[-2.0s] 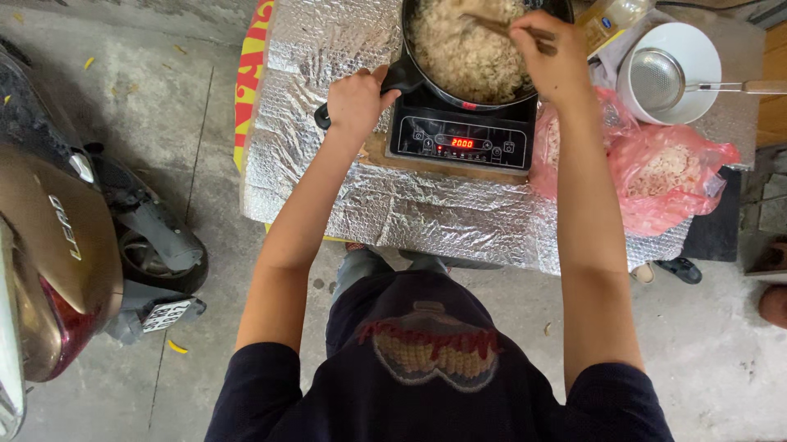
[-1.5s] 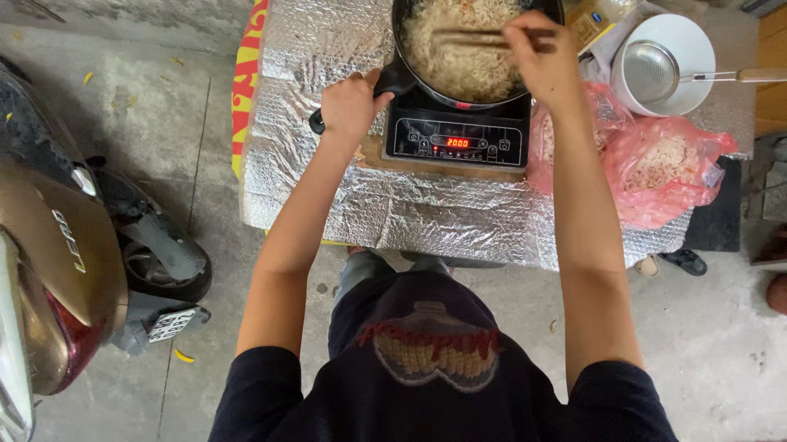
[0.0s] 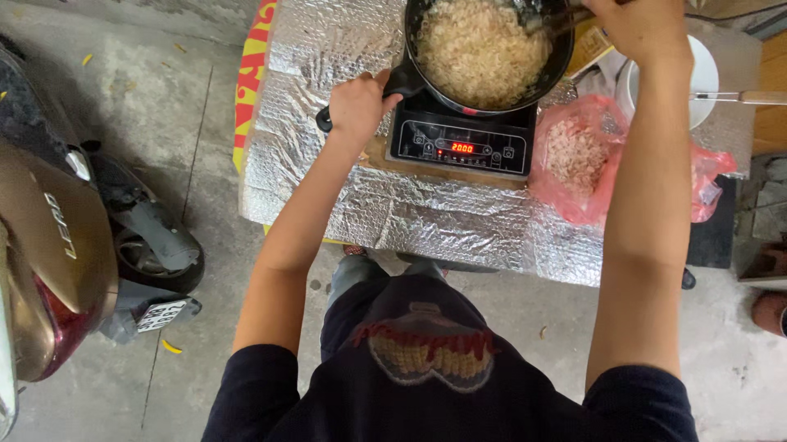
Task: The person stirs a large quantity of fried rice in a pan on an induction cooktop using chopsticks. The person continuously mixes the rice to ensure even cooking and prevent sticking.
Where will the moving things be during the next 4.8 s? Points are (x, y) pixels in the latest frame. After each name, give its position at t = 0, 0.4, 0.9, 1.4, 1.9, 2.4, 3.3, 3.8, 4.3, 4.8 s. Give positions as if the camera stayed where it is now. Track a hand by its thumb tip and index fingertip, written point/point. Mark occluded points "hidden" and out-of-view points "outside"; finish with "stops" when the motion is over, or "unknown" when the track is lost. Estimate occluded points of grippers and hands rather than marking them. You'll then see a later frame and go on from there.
pair of wooden chopsticks: (568, 17) (527, 61) (528, 21) (504, 49) (546, 35) (518, 33) (508, 8) outside (534, 55) (536, 48)
left hand: (400, 98)/(381, 77) (399, 97)/(379, 77) (399, 96)/(381, 77) (398, 95)/(380, 76) (398, 94)/(381, 73) (399, 96)/(378, 77) (401, 98)/(382, 76) (401, 97)/(385, 73) (389, 95)/(370, 78) (383, 97)/(371, 73)
right hand: (599, 6)/outside (535, 36)/(539, 30) (542, 21)/(540, 17) (521, 38)/(518, 40) (561, 29)/(558, 30) (546, 21)/(543, 25) outside outside (563, 34)/(561, 37) (552, 39)/(551, 42)

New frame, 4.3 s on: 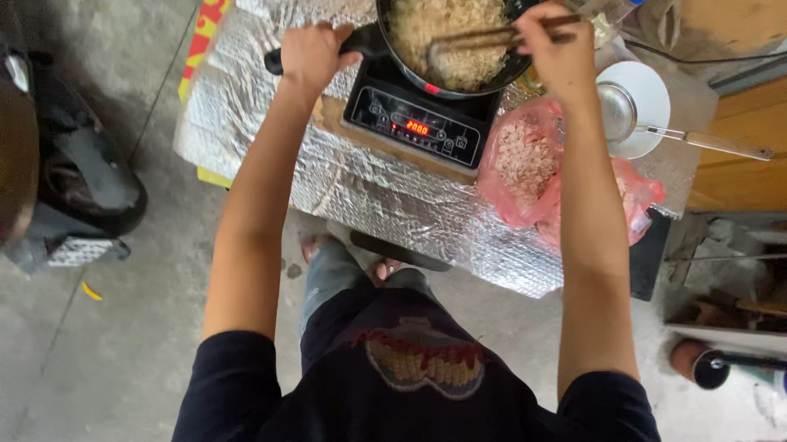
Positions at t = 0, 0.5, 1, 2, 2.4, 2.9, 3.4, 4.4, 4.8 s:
pair of wooden chopsticks: (502, 37) (506, 31) (473, 29) outside (526, 33) (474, 49) (526, 43) (500, 20) outside
left hand: (357, 58)/(339, 35) (350, 58)/(341, 29) (357, 60)/(337, 37) (368, 72)/(338, 68) (366, 68)/(346, 48) stops
right hand: (531, 19)/(529, 22) (521, 24)/(520, 28) (495, 24)/(491, 28) outside (532, 26)/(534, 28) (512, 35)/(506, 36) (545, 38)/(542, 40) (525, 13)/(520, 17) outside/(494, 1)

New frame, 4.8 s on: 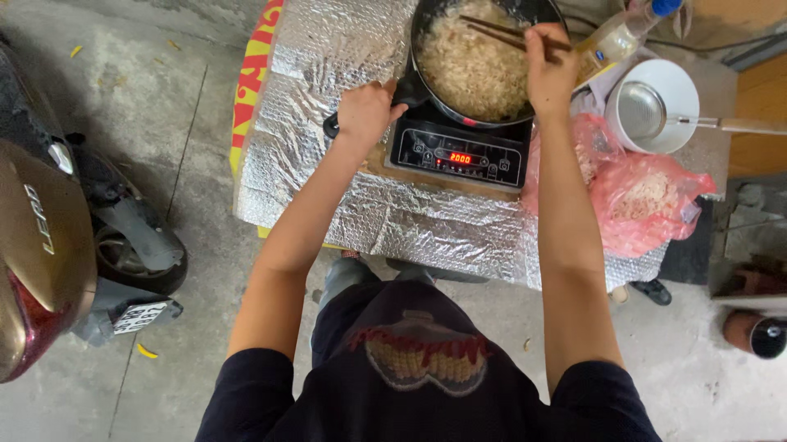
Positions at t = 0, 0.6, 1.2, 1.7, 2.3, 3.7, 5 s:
pair of wooden chopsticks: (512, 36) (593, 38) (538, 61) (571, 84) (532, 94) (586, 90) (506, 87)
right hand: (530, 35)/(528, 39) (609, 32)/(610, 30) (564, 42)/(561, 44) (590, 78)/(587, 80) (552, 83)/(547, 87) (610, 74)/(604, 79) (528, 78)/(522, 80)

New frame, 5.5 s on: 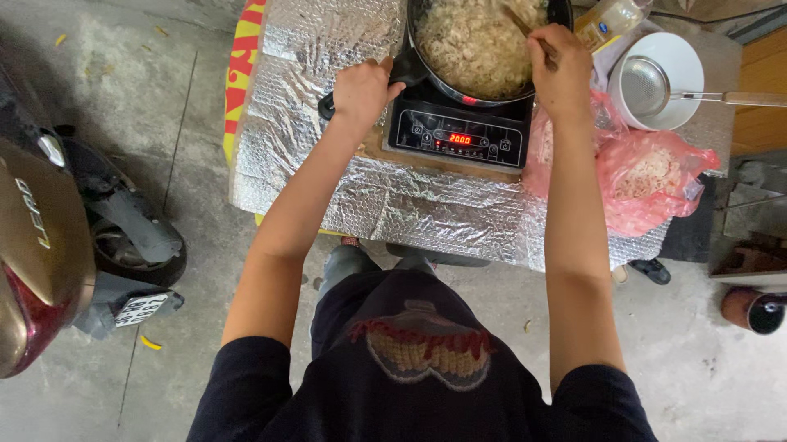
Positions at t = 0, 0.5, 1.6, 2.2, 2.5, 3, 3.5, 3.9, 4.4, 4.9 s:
pair of wooden chopsticks: (525, 31) (506, 58) (569, 40) (507, 55) (520, 17) (534, 39) (571, 42) (538, 47) (610, 47) (536, 52)
left hand: (401, 87)/(381, 71) (402, 86)/(382, 68) (401, 88)/(372, 84) (401, 85)/(381, 67) stops
right hand: (530, 42)/(533, 40) (521, 48)/(522, 57) (587, 36)/(581, 37) (531, 47)/(525, 49) (538, 13)/(537, 17) (558, 26)/(556, 29) (598, 27)/(591, 32) (563, 41)/(558, 45) (628, 29)/(620, 33) (560, 41)/(551, 46)

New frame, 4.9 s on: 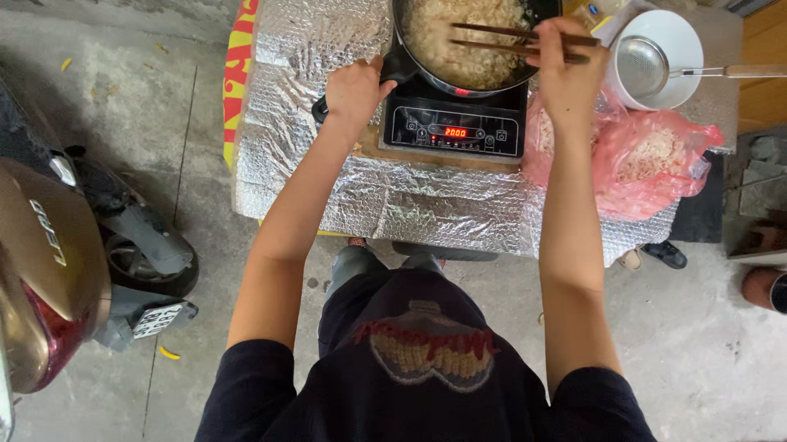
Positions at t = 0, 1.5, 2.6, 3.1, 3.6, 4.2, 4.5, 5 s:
pair of wooden chopsticks: (521, 41) (500, 18) (548, 14) outside outside outside outside outside
left hand: (393, 84)/(372, 67) (393, 86)/(372, 70) (393, 87)/(374, 62) (388, 96)/(369, 73) (398, 105)/(378, 82) (403, 109)/(383, 93) (405, 112)/(385, 99) (398, 105)/(379, 92)
right hand: (544, 28)/(536, 34) (504, 24)/(504, 18) (573, 6)/(568, 8) outside outside outside outside outside

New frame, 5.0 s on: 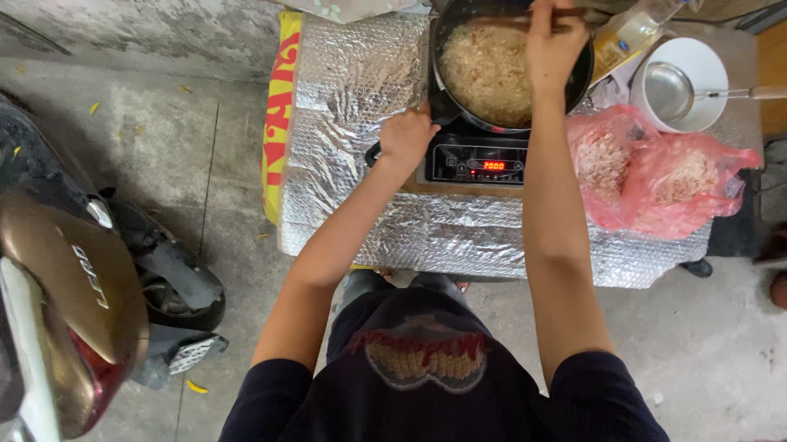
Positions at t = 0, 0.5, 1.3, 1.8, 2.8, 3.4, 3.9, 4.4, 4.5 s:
left hand: (437, 128)/(418, 117) (427, 118)/(411, 96) stops
right hand: (548, 2)/(541, 12) outside/(539, 4) (553, 6)/(543, 16) (555, 7)/(544, 14) (546, 4)/(539, 16) (540, 38)/(552, 44) unknown

